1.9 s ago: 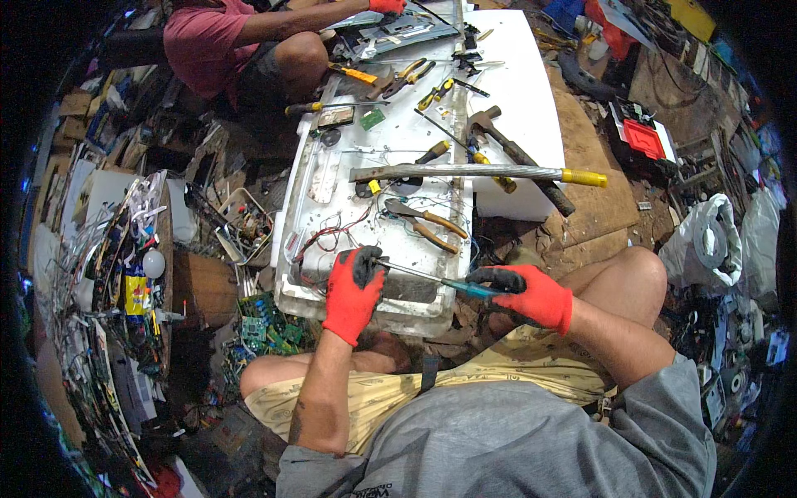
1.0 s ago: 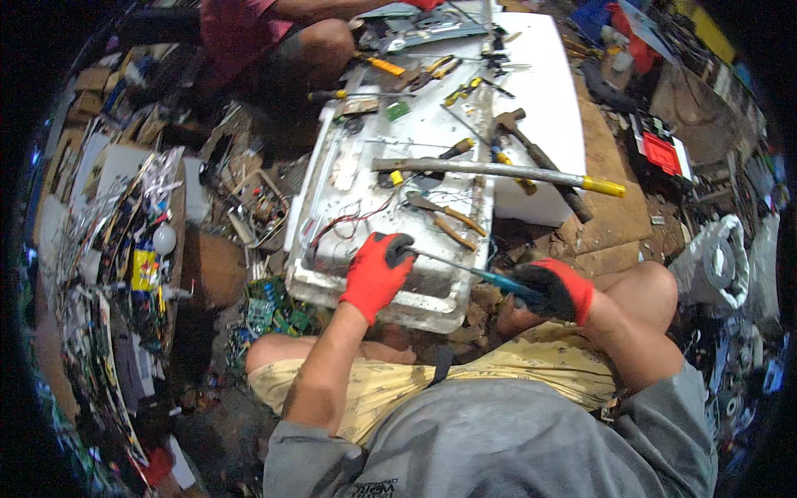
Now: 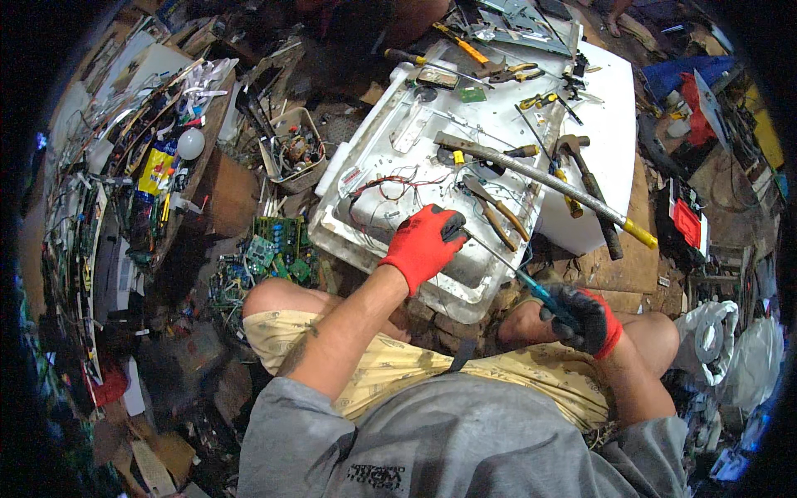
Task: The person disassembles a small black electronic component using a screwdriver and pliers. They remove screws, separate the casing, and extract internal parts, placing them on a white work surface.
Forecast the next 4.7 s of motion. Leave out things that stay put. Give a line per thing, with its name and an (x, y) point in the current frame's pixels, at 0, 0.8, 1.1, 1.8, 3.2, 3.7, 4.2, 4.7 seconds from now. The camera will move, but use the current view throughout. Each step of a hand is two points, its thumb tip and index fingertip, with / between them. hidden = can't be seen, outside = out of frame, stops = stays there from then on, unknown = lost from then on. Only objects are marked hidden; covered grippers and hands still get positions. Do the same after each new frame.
right hand: (556, 321)/(548, 306) (562, 310)/(561, 286) (570, 318)/(554, 309) (567, 319)/(570, 290) (555, 309)/(561, 295) (547, 310)/(550, 300) (551, 308)/(557, 294) (547, 308)/(554, 290)

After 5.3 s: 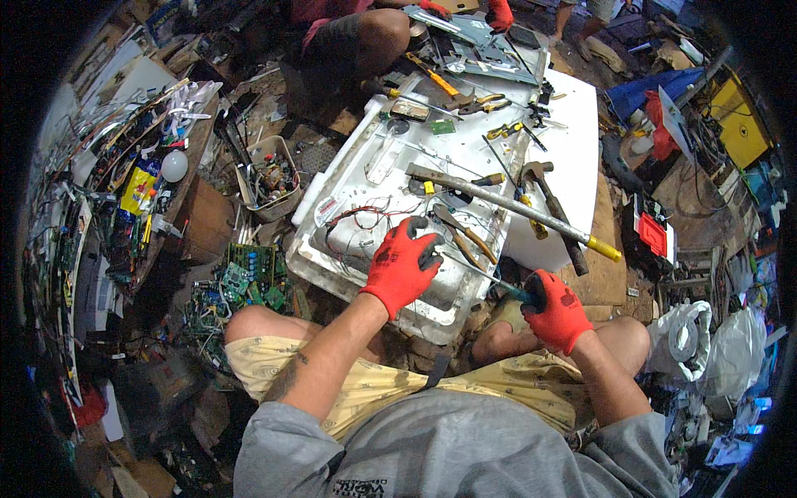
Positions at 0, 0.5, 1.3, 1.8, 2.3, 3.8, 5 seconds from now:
teal-handled screwdriver: (492, 279) (471, 246) (457, 208) (473, 265) (486, 270) (454, 296) (465, 291)
black computer cooling fan: (426, 251) (420, 253) (412, 250) (414, 268) (392, 260) (388, 257) (399, 254)
left hand: (436, 261)/(434, 236) (432, 265)/(424, 240) (426, 251)/(418, 224) (411, 297)/(394, 253) (402, 272)/(394, 240) (402, 268)/(398, 243) (420, 271)/(408, 240)
right hand: (527, 312)/(532, 279) (462, 268)/(456, 273) (451, 238)/(450, 238) (497, 314)/(495, 277) (511, 306)/(506, 287) (491, 328)/(483, 319) (497, 328)/(496, 307)

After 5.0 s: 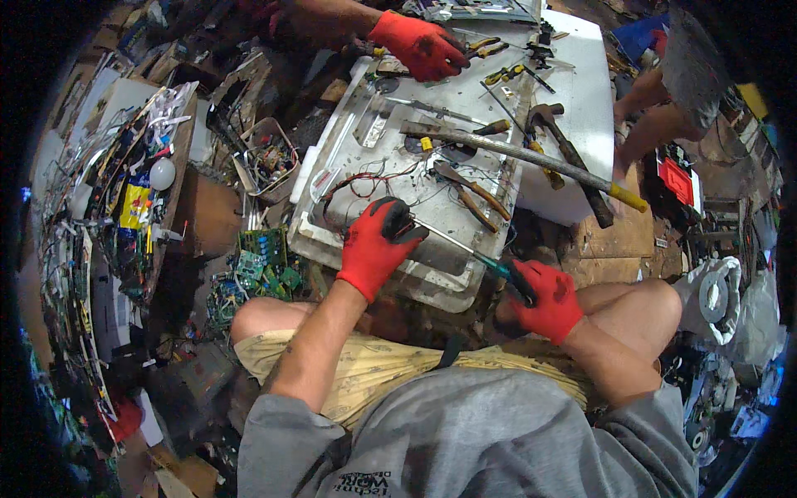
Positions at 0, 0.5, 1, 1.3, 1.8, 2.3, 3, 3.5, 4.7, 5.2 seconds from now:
right hand: (513, 293)/(510, 269) (521, 288)/(521, 259) (514, 298)/(507, 274) (527, 303)/(514, 276) (523, 301)/(516, 285) (514, 286)/(519, 264) (518, 279)/(521, 256) (540, 273)/(532, 269) (513, 268)/(514, 252) (515, 266)/(516, 236)

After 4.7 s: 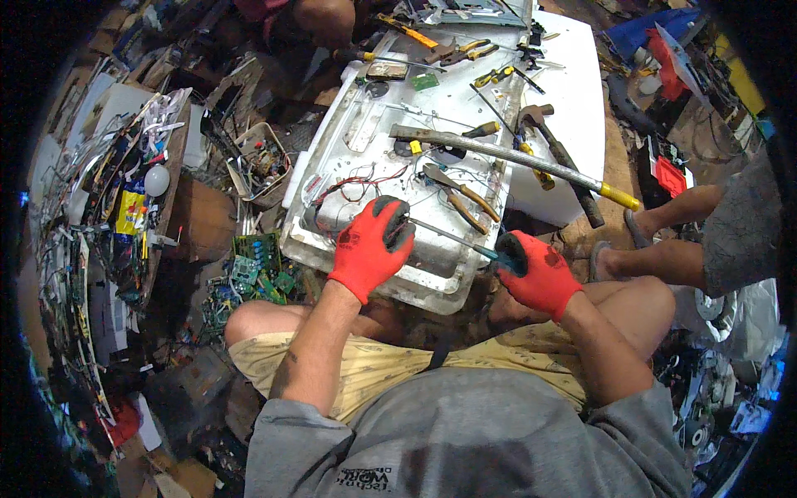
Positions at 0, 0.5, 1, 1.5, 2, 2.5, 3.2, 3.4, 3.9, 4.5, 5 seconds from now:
teal-handled screwdriver: (473, 247) (472, 241) (492, 241) (492, 242) (485, 241) (452, 201) stops
black computer cooling fan: (397, 225) (400, 225) (407, 223) (388, 237) (388, 237) (381, 234) (365, 223) (360, 220) (362, 213) (377, 218) (375, 209)
round wire fan grille: hidden hidden hidden hidden (430, 254) (430, 254) (430, 254) (428, 250) (437, 258) (537, 216) (497, 198)
left hand: (406, 235)/(399, 204) (406, 232)/(408, 207) (411, 227)/(406, 208) (361, 173)/(360, 165) (367, 197)/(354, 169) (368, 238)/(363, 222) (356, 223)/(348, 206) (344, 220)/(338, 201) (340, 211)/(337, 191) (353, 211)/(352, 192) (339, 205)/(345, 181)
right hand: (504, 269)/(505, 253) (506, 267)/(507, 237) (517, 265)/(520, 242) (508, 271)/(516, 251) (500, 270)/(504, 250) (460, 238)/(464, 206) (437, 276)/(431, 265) (430, 274)/(427, 263) (425, 283)/(420, 269) (521, 205)/(515, 197) (534, 208)/(527, 200)

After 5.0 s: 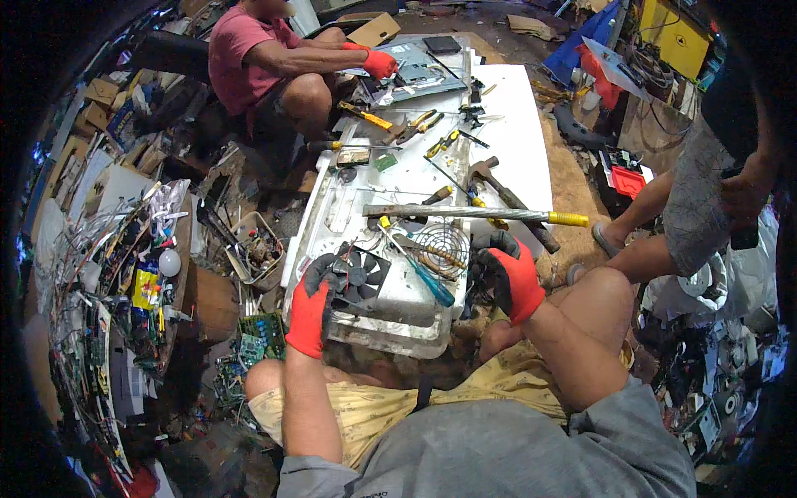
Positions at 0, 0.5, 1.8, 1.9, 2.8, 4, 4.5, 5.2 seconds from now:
black computer cooling fan: (357, 276) (338, 266) (366, 291) (361, 291) (354, 284) (353, 283) (345, 289) (359, 286)
round wire fan grille: (438, 249) hidden hidden hidden hidden (386, 302) stops
left hand: (330, 277)/(332, 258) (320, 282)/(315, 256) (340, 297)/(385, 260) (329, 294)/(377, 262) (314, 295)/(352, 254) (304, 298)/(342, 254) (288, 299)/(335, 252) (306, 300)/(348, 254)
right hand: (485, 250)/(479, 246) (463, 278)/(457, 272) (394, 319)/(379, 272) (395, 318)/(377, 270) (389, 329)/(399, 310) (391, 349)/(378, 320) (394, 331)/(405, 315) (391, 346)/(375, 311)

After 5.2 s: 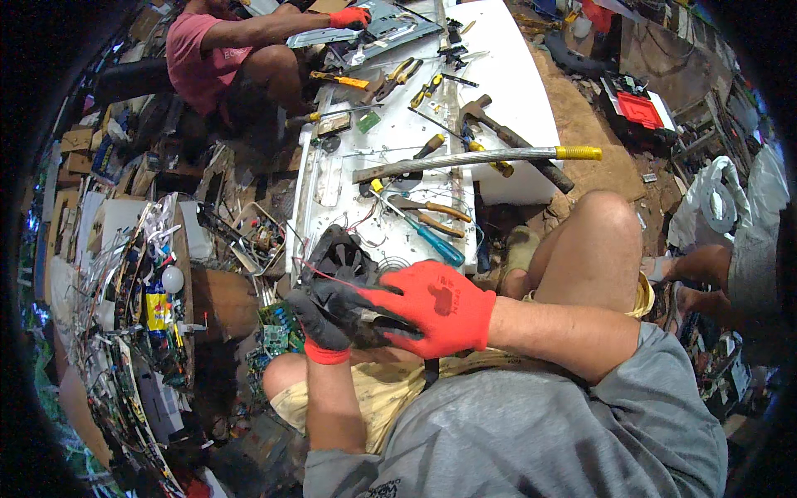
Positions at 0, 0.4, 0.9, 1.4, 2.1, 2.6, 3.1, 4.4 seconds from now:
black computer cooling fan: (339, 271) (355, 268) (371, 261) (369, 273) (369, 273) (382, 267) (293, 278) (243, 298)
left hand: (289, 297)/(331, 233) (394, 296)/(325, 234) (389, 310)/(310, 237) (391, 313)/(324, 239) (391, 313)/(325, 243) (405, 328)/(333, 233) (270, 281)/(254, 248) (233, 309)/(242, 293)
right hand: (390, 328)/(365, 293) (397, 253)/(377, 241) (403, 265)/(384, 250) (405, 279)/(380, 257) (415, 292)/(384, 243) (424, 279)/(405, 268) (421, 268)/(411, 262) (491, 276)/(473, 262)

